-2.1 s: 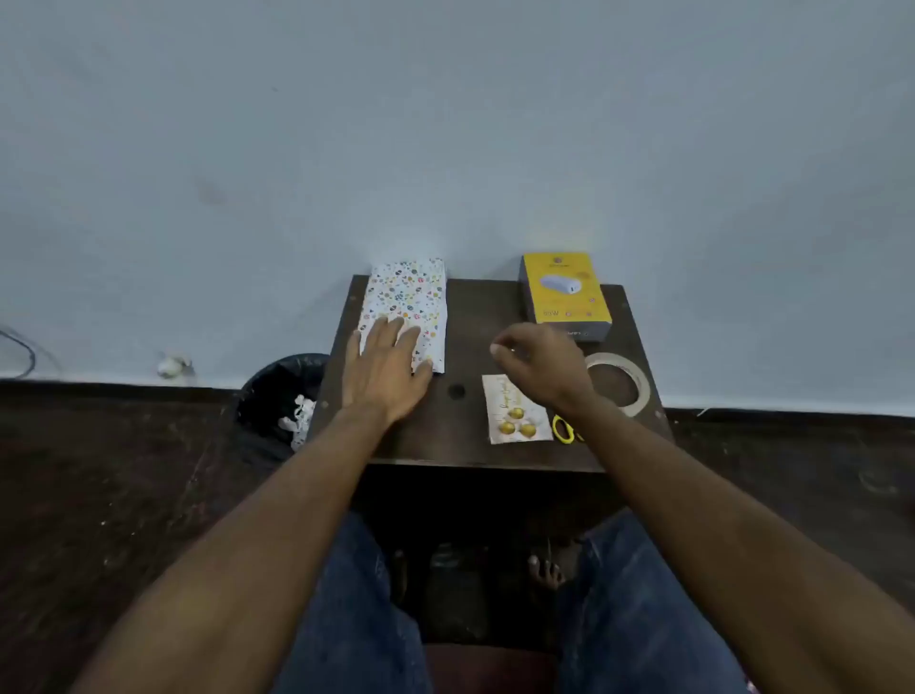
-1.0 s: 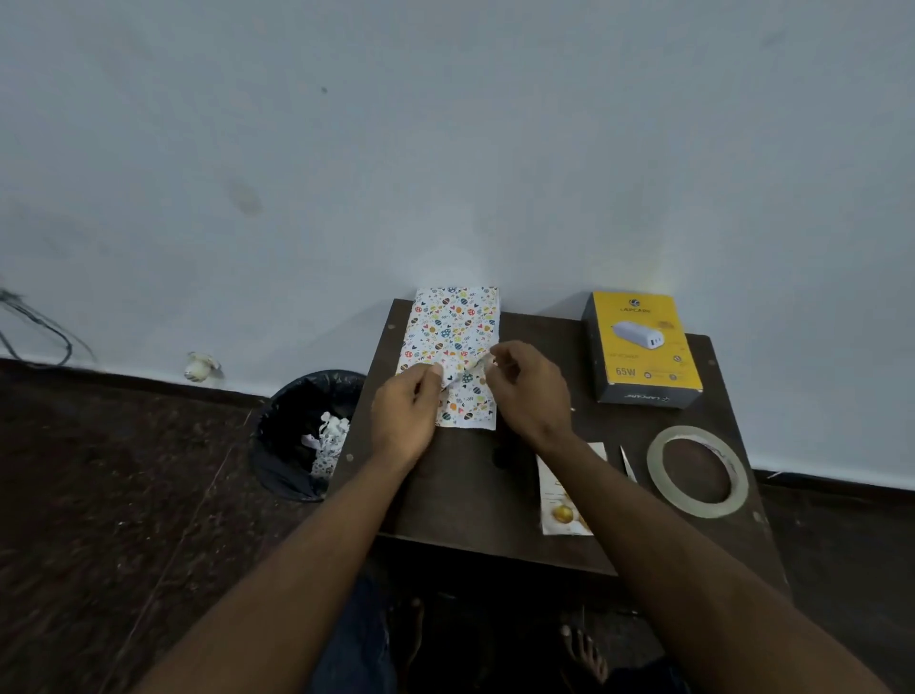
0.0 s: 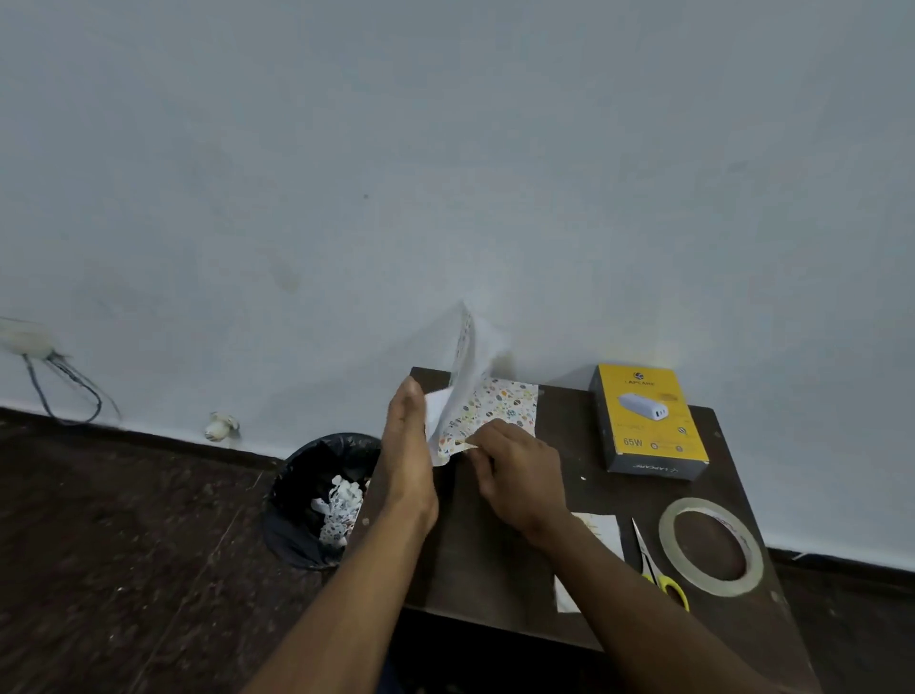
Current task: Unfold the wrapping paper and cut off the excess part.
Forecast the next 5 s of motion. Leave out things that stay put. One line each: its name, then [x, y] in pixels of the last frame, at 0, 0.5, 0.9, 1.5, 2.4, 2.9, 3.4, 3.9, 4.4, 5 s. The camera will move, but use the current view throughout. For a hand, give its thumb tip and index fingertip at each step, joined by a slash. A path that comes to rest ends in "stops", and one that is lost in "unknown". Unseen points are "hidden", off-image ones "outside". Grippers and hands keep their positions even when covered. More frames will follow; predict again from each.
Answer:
patterned wrapping paper with white back: [479, 398] [492, 378] [476, 389] [469, 416] [445, 447] [406, 447] [400, 450] [383, 457] [377, 463] [377, 463]
yellow-handled scissors: [653, 569] [653, 569] [653, 569] [653, 569] [653, 569] [653, 569] [653, 569] [653, 569] [670, 572] [666, 535]
birthday card with gold balloons: [589, 561] [589, 561] [589, 561] [589, 561] [589, 561] [592, 583] [630, 582] [667, 611] stops
left hand: [413, 381]/[417, 373] [447, 385]/[458, 384] [397, 371]/[398, 364] [328, 387]/[308, 386] [475, 481]/[467, 433] [468, 477]/[468, 421] [513, 498]/[513, 453] [508, 517]/[536, 480] [534, 528]/[532, 478] [535, 527]/[533, 478]
right hand: [476, 448]/[475, 455] [455, 425]/[480, 434] [534, 365]/[541, 393] [637, 404]/[640, 420] [610, 444]/[617, 427] [602, 555]/[608, 542] [628, 578]/[631, 559] [679, 564]/[681, 562] [669, 586]/[708, 596] [669, 544]/[671, 566]

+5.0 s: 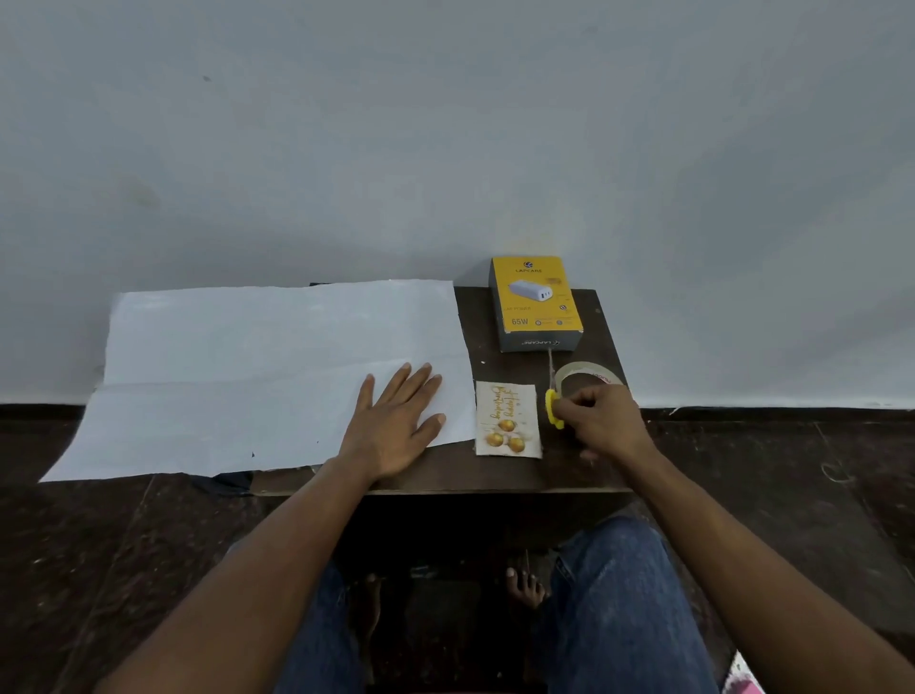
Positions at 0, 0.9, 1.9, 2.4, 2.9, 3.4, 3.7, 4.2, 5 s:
yellow-handled scissors: [552, 396] [504, 406] [480, 473] [481, 476] [481, 482] [478, 470] [476, 466] [478, 465] [474, 455]
right hand: [551, 401]/[554, 418] [502, 422]/[492, 428] [464, 467]/[477, 506] [467, 469]/[480, 508] [467, 474]/[480, 513] [463, 462]/[474, 501] [460, 461]/[473, 499] [464, 465]/[476, 496] [459, 448]/[474, 487]

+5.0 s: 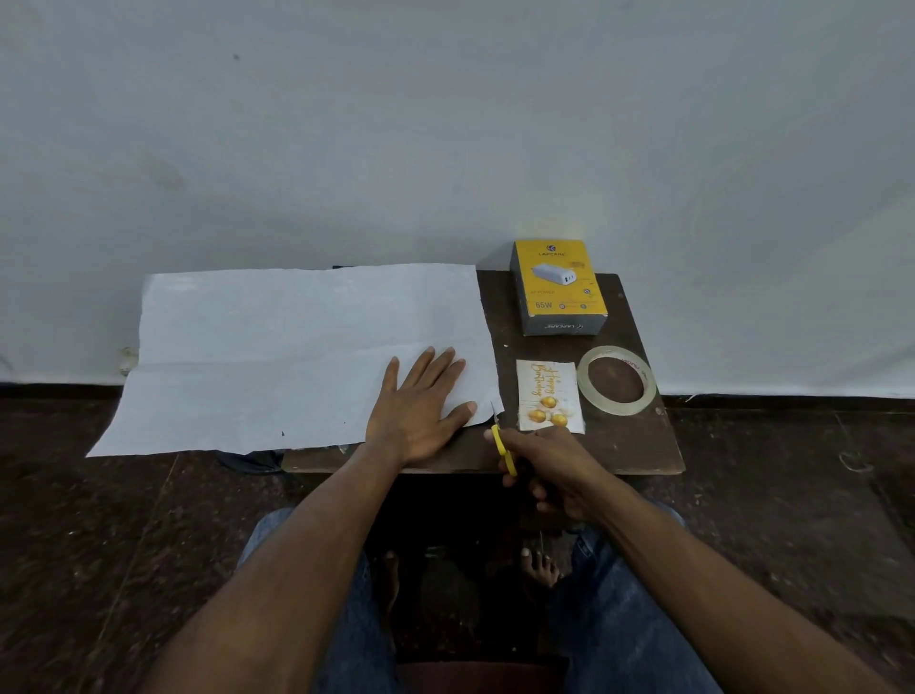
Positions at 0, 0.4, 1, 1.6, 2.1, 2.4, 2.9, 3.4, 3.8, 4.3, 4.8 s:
yellow-handled scissors: [499, 436] [499, 437] [495, 430] [494, 422] [493, 420] [492, 419] [491, 411] [491, 410] [489, 409] [489, 403] [489, 398]
right hand: [486, 429]/[500, 468] [488, 432]/[500, 466] [484, 425]/[498, 455] [488, 413]/[494, 446] [488, 413]/[494, 444] [486, 413]/[495, 444] [479, 403]/[491, 439] [480, 401]/[489, 436] [478, 400]/[489, 433] [479, 394]/[488, 427] [481, 388]/[490, 422]

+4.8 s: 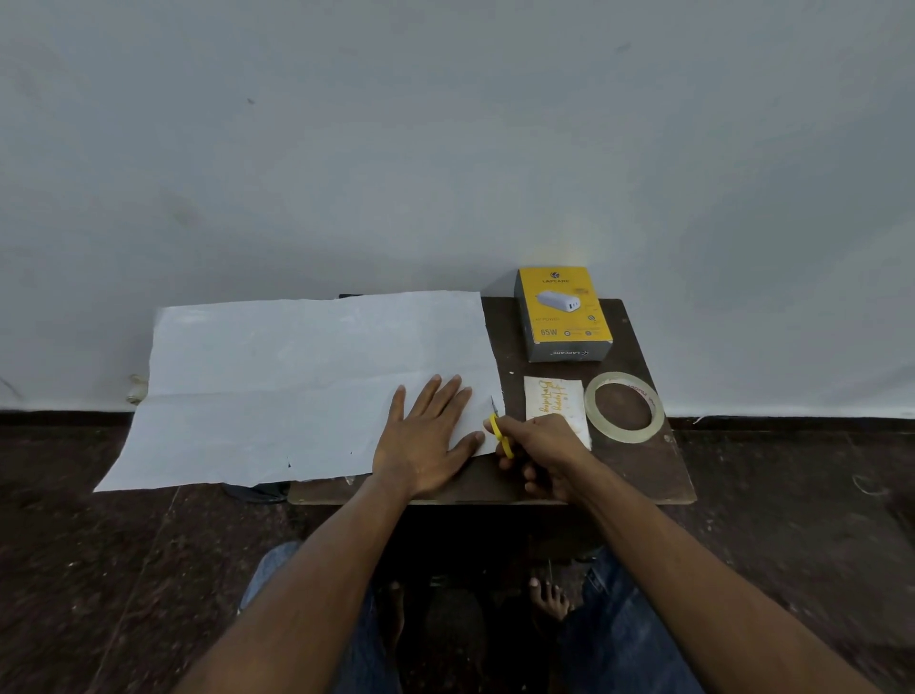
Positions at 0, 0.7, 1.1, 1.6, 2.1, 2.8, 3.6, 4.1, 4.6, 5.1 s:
yellow-handled scissors: [496, 426] [495, 422] [493, 421] [492, 417] [492, 416] [490, 409] [490, 402] [489, 399] stops
right hand: [488, 417]/[497, 451] [485, 412]/[495, 445] [483, 413]/[495, 445] [484, 409]/[494, 441] [482, 409]/[495, 441] [481, 403]/[495, 433] [482, 394]/[492, 426] [483, 392]/[493, 423] [481, 393]/[495, 419] [483, 386]/[492, 416]

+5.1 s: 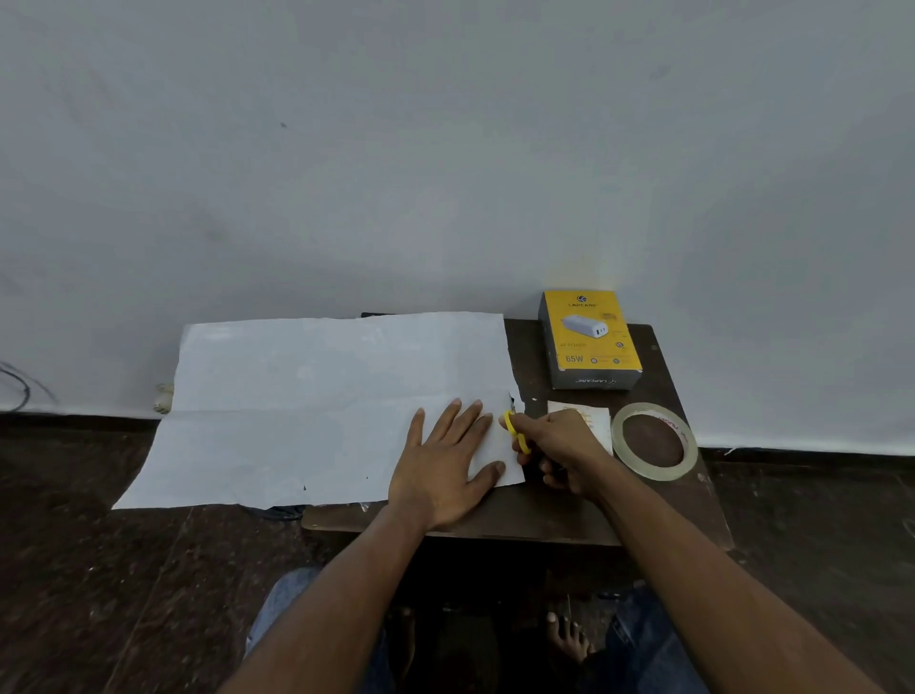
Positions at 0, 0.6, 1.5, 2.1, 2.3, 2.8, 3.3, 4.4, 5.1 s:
yellow-handled scissors: [512, 422] [510, 418] [511, 415] [511, 409] [510, 409] [507, 404] [504, 404] [504, 399] [506, 392]
right hand: [505, 413]/[514, 446] [503, 410]/[514, 445] [504, 408]/[519, 437] [505, 403]/[519, 431] [507, 404]/[520, 431] [503, 402]/[522, 428] [498, 400]/[524, 427] [500, 396]/[521, 419] [501, 391]/[525, 414]

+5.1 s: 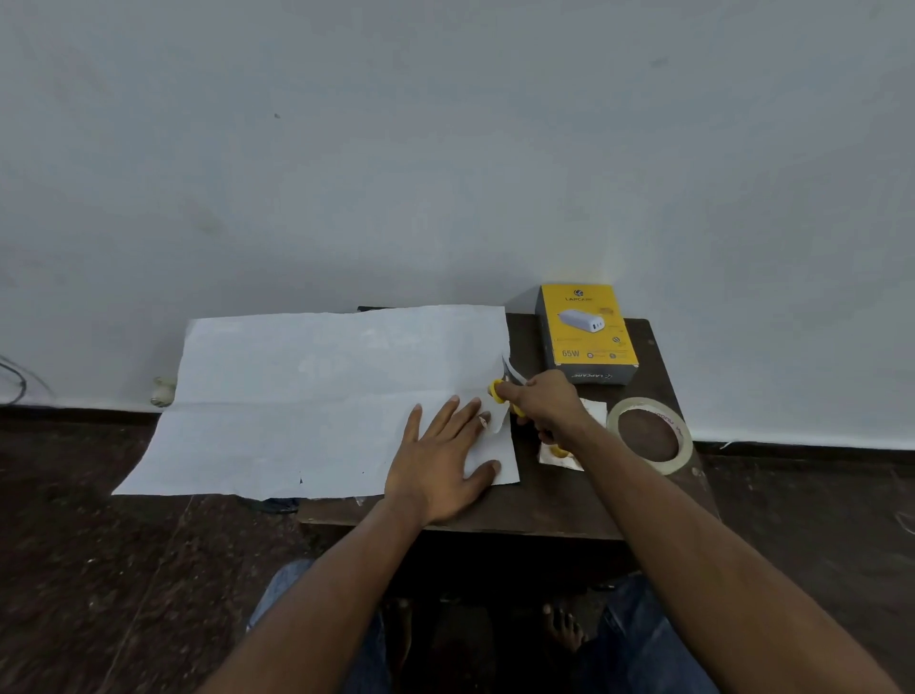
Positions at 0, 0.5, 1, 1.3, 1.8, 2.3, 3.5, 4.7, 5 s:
patterned wrapping paper with white back: [333, 401] [329, 419] stops
yellow-handled scissors: [502, 386] [509, 400] [509, 400] [509, 398] [506, 390] [503, 380] [497, 371] [493, 357] [496, 353]
left hand: [496, 456]/[485, 408] [495, 451]/[494, 425] [483, 437]/[488, 403] [487, 435]/[485, 392] stops
right hand: [497, 385]/[520, 408] [502, 397]/[525, 423] [504, 398]/[527, 423] [502, 395]/[525, 420] [503, 386]/[523, 414] [500, 377]/[522, 403] [494, 367]/[520, 393] [488, 352]/[513, 378] [492, 350]/[514, 374]

